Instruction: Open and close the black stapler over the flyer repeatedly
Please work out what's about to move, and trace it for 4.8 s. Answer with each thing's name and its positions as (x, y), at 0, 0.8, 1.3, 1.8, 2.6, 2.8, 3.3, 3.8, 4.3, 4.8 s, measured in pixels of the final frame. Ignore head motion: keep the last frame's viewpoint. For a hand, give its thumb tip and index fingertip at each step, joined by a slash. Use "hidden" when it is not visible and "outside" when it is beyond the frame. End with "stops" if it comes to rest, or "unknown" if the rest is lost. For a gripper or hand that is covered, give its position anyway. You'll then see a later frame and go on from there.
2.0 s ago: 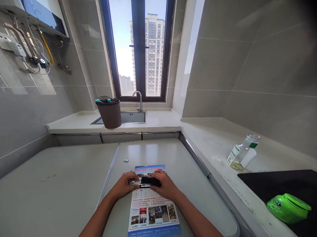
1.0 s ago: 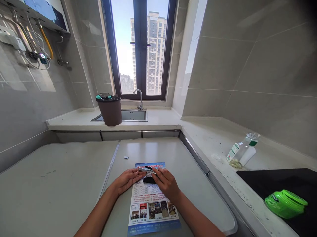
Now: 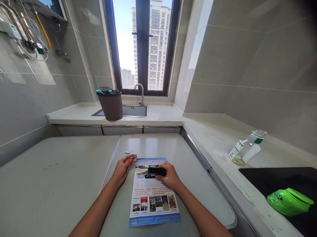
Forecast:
black stapler: (156, 172) (149, 176) (156, 172) (156, 172) (156, 172) (156, 172) (156, 170) stops
silver staple strip: (127, 153) (127, 153) (127, 153) (127, 153) (129, 158) (129, 161) (131, 161) (144, 165) (145, 166) hidden
silver staple strip: (134, 157) (141, 168) (165, 148) (170, 148) stops
left hand: (133, 159)/(134, 155) (140, 169)/(142, 166) (134, 160)/(137, 162) (132, 161)/(132, 160) (128, 161)/(131, 157) (127, 161)/(130, 159) (131, 161)/(132, 161) (144, 169)/(145, 169) (144, 170)/(145, 170) (142, 172)/(143, 172)
right hand: (157, 177)/(156, 169) (146, 169)/(144, 170) (166, 150)/(165, 152) (174, 154)/(175, 153) (174, 158)/(173, 159) (168, 159)/(168, 161) (158, 175)/(156, 167) stops

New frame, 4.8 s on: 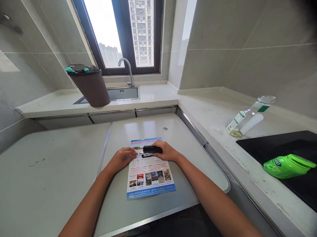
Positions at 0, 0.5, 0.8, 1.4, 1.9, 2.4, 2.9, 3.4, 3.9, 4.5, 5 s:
black stapler: (152, 151) (149, 157) (149, 160) (164, 136) (164, 140) (161, 141) (160, 142) (159, 142) (159, 143) (162, 140) (145, 147)
blue and white printed flyer: (149, 167) (149, 167) (149, 167) (150, 171) (150, 165) (148, 167) (148, 167) (148, 167) (147, 168) (147, 169) (125, 176)
left hand: (136, 156)/(138, 156) (140, 159)/(141, 154) (142, 162)/(143, 150) (138, 152)/(138, 148) (133, 149)/(136, 143) (134, 151)/(138, 143) (135, 151)/(138, 143) (134, 152)/(138, 143) (134, 152)/(138, 143) (133, 152)/(135, 143) (121, 143)/(123, 142)
right hand: (153, 155)/(150, 148) (149, 160)/(147, 153) (149, 163)/(147, 155) (164, 137)/(165, 132) (165, 142)/(161, 136) (162, 142)/(155, 138) (161, 143)/(154, 140) (160, 144)/(153, 141) (163, 146)/(152, 143) (167, 142)/(162, 135) (150, 151)/(147, 147)

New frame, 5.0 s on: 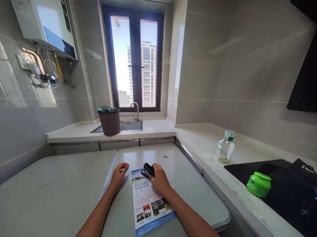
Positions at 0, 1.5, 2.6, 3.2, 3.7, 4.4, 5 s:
black stapler: (149, 171) (128, 183) stops
left hand: (129, 166)/(129, 166) (103, 163)/(102, 176) (96, 165)/(94, 177) (91, 167)/(91, 178) (95, 166)/(93, 177) (97, 166)/(95, 176) (106, 163)/(102, 175)
right hand: (153, 175)/(151, 170) (165, 161)/(163, 159) (133, 171)/(126, 163) (171, 163)/(171, 167) (174, 164)/(177, 167) (174, 163)/(177, 167) (131, 184)/(134, 176)

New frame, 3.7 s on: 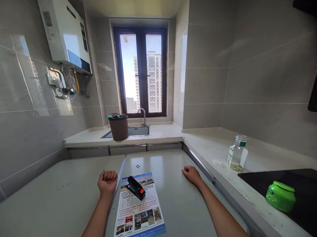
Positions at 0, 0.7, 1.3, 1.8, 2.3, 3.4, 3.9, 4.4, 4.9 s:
black stapler: (136, 188) (136, 188) (136, 187) (155, 182) (157, 184) (160, 184) stops
left hand: (106, 170)/(104, 181) (108, 170)/(106, 180) (116, 168)/(113, 179) (142, 182)/(140, 183) (146, 192)/(148, 184) (146, 193)/(149, 187) (150, 191)/(151, 182) (148, 190)/(150, 186) (147, 191)/(149, 185)
right hand: (183, 170)/(186, 174) (183, 170)/(186, 174) (140, 190)/(142, 182) (157, 189)/(159, 187) (161, 190)/(160, 183) (164, 188)/(165, 185) (163, 186)/(163, 183) (169, 182)/(162, 179) (168, 182)/(162, 176)

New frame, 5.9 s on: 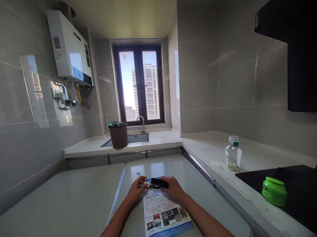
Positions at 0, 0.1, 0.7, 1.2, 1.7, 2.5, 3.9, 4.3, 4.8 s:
silver staple strip: hidden hidden hidden hidden (148, 181) hidden (177, 173) stops
left hand: (148, 183)/(148, 180) (145, 179)/(146, 178) (143, 180)/(145, 182) (142, 182)/(143, 179) (147, 181)/(149, 179) (151, 189)/(153, 183) (137, 182)/(137, 188) (136, 181)/(135, 184) (137, 177)/(139, 176)
right hand: (162, 188)/(157, 181) (162, 185)/(157, 180) (159, 186)/(152, 185) (161, 183)/(161, 178) (160, 186)/(159, 180) (158, 188)/(155, 189) (178, 172)/(177, 174) (177, 174)/(174, 174) (177, 175)/(174, 174)

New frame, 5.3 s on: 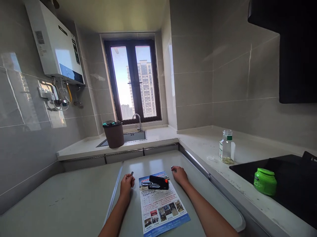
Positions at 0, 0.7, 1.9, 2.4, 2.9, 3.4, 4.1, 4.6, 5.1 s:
silver staple strip: (132, 174) (140, 176) (147, 182) (147, 182) (146, 182) (147, 182) (147, 182) (147, 182) hidden
left hand: (134, 174)/(133, 175) (142, 177)/(142, 174) (147, 183)/(149, 181) stops
right hand: (175, 171)/(171, 171) (163, 171)/(160, 171) (157, 186)/(155, 181) (157, 186)/(155, 181) (157, 186)/(155, 181) (157, 186)/(155, 180) (157, 186)/(155, 181) (157, 186)/(155, 181) (159, 183)/(157, 177)

